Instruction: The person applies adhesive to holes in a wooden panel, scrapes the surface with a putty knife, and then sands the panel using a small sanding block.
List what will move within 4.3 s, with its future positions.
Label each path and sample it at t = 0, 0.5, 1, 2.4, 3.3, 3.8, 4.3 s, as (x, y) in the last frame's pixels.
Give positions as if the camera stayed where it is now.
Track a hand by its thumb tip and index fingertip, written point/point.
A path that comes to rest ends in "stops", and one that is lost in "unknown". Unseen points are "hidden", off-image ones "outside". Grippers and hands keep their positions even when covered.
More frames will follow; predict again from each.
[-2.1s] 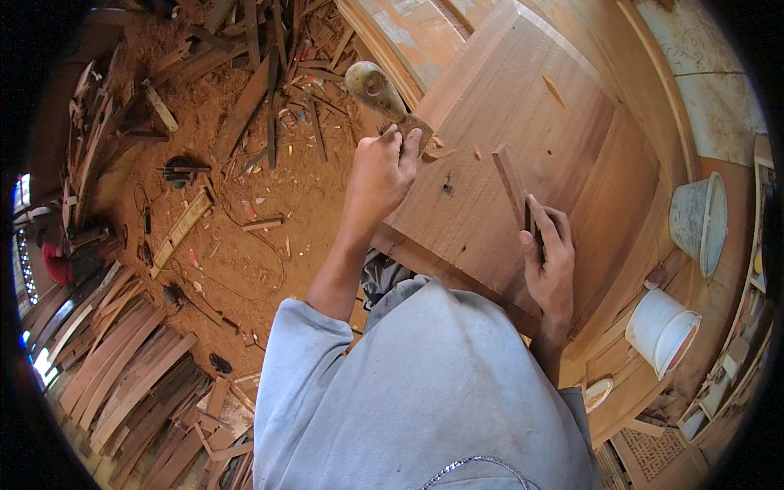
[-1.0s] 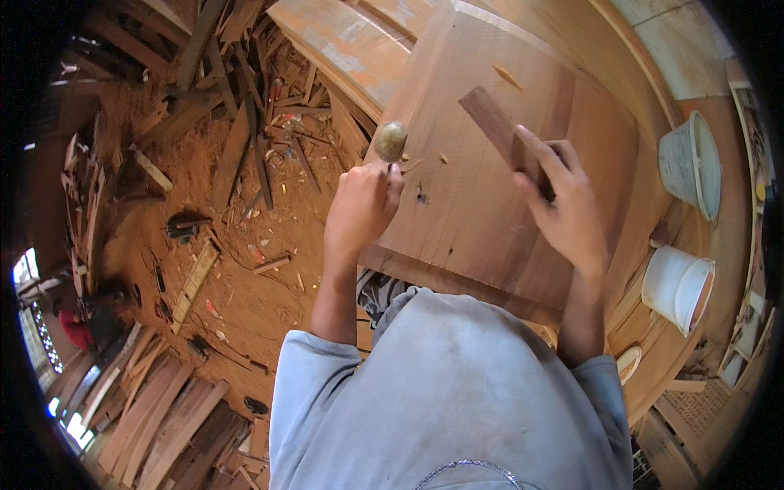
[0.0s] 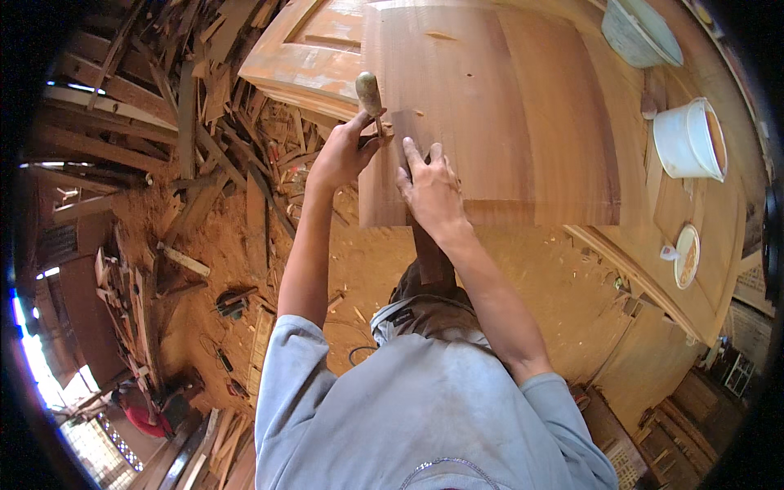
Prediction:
long dark wooden sanding strip: (419, 196) (411, 197) (400, 199) (406, 206) (399, 193) (402, 202) (400, 193)
right hand: (404, 172)/(411, 142) (404, 183)/(409, 149) (399, 185)/(403, 154) (401, 201)/(404, 174) (396, 185)/(398, 155) stops

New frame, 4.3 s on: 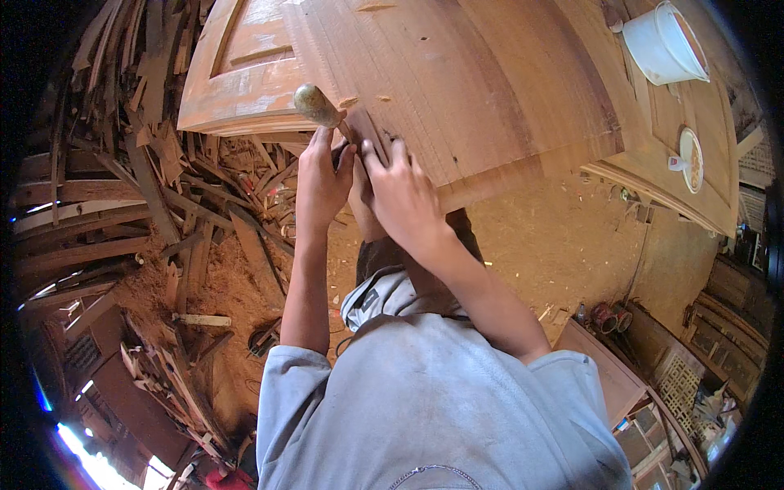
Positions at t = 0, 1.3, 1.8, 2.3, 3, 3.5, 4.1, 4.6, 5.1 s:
long dark wooden sanding strip: (392, 190) (409, 175) (395, 193) (380, 175) (392, 194) (390, 161) (404, 190) (390, 177) (398, 169)
right hand: (387, 180)/(376, 146) (391, 158)/(395, 119) (390, 183)/(378, 145) (378, 155)/(369, 122) (383, 174)/(380, 143) (378, 135)/(372, 106) (396, 183)/(392, 150) (387, 165)/(377, 132) (381, 149)/(379, 114)

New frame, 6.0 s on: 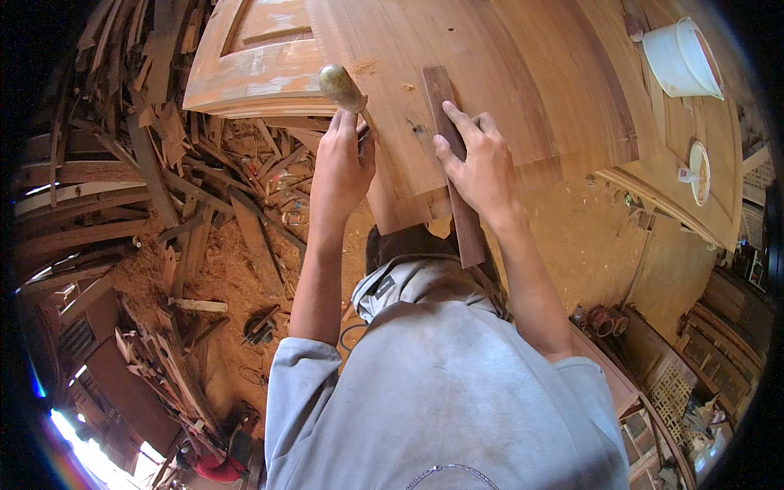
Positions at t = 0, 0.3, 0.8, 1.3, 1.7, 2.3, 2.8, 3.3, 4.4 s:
putty knife with worn handle: (349, 97) (323, 104) (299, 183) (410, 211) (406, 81) (376, 79) (370, 83) (369, 87) (363, 93)
long dark wooden sanding strip: (454, 162) (456, 163) (490, 144) stops
left hand: (364, 135)/(364, 98) (345, 141)/(343, 104) (360, 217)/(348, 179) (404, 225)/(389, 175) (360, 172)/(351, 156) (413, 164)/(388, 138) stops
right hand: (442, 140)/(451, 107) (442, 139)/(452, 105) (472, 121)/(482, 90) (383, 208)/(384, 181) (407, 71)/(402, 80) (383, 69)/(390, 79) (378, 72)/(390, 81) (378, 78)/(388, 83) (367, 84)/(384, 85)

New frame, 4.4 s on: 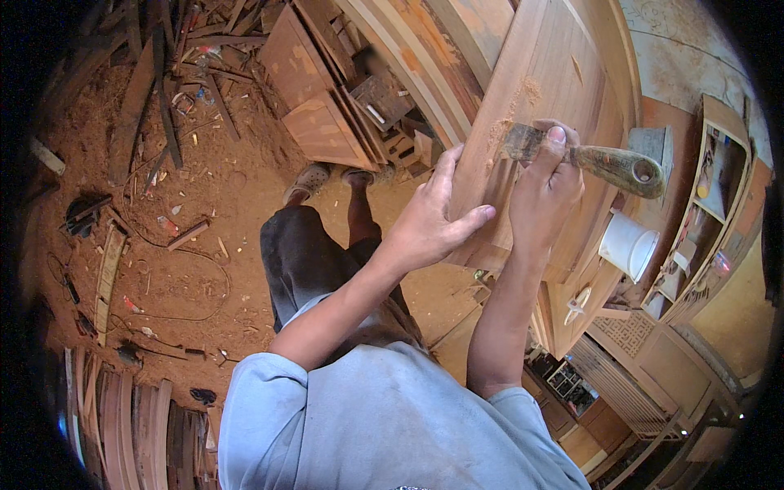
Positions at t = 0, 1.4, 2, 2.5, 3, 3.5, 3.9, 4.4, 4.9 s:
putty knife with worn handle: (579, 157) (559, 253) (561, 228) (564, 237) stops
small white glue bottle: (575, 306) (575, 306) (575, 306) (575, 306) (560, 308) (611, 240) (599, 147) (573, 112) (550, 110)
left hand: (493, 211)/(467, 150) (405, 180)/(389, 191) (425, 154)/(405, 173) (277, 174)/(277, 156) (348, 240)/(349, 214) (318, 276)/(320, 268) (322, 329)/(324, 327) (317, 338)/(312, 327) (337, 336)/(334, 330)
right hand: (558, 131)/(538, 129) (548, 252)/(534, 261) (547, 232)/(551, 234) (576, 284)/(572, 288) (561, 299)/(558, 299) (606, 237)/(611, 229) (603, 149)/(589, 119) (571, 105)/(557, 99) (540, 100)/(525, 98)

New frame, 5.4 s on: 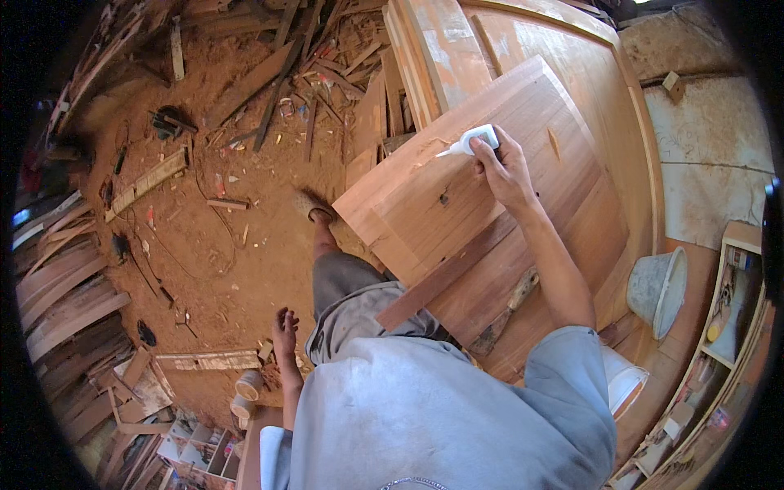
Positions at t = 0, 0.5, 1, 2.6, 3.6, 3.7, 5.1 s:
left hand: (287, 312)/(286, 308) (289, 302)/(290, 298) (301, 301)/(302, 298) (300, 296)/(300, 293) stops

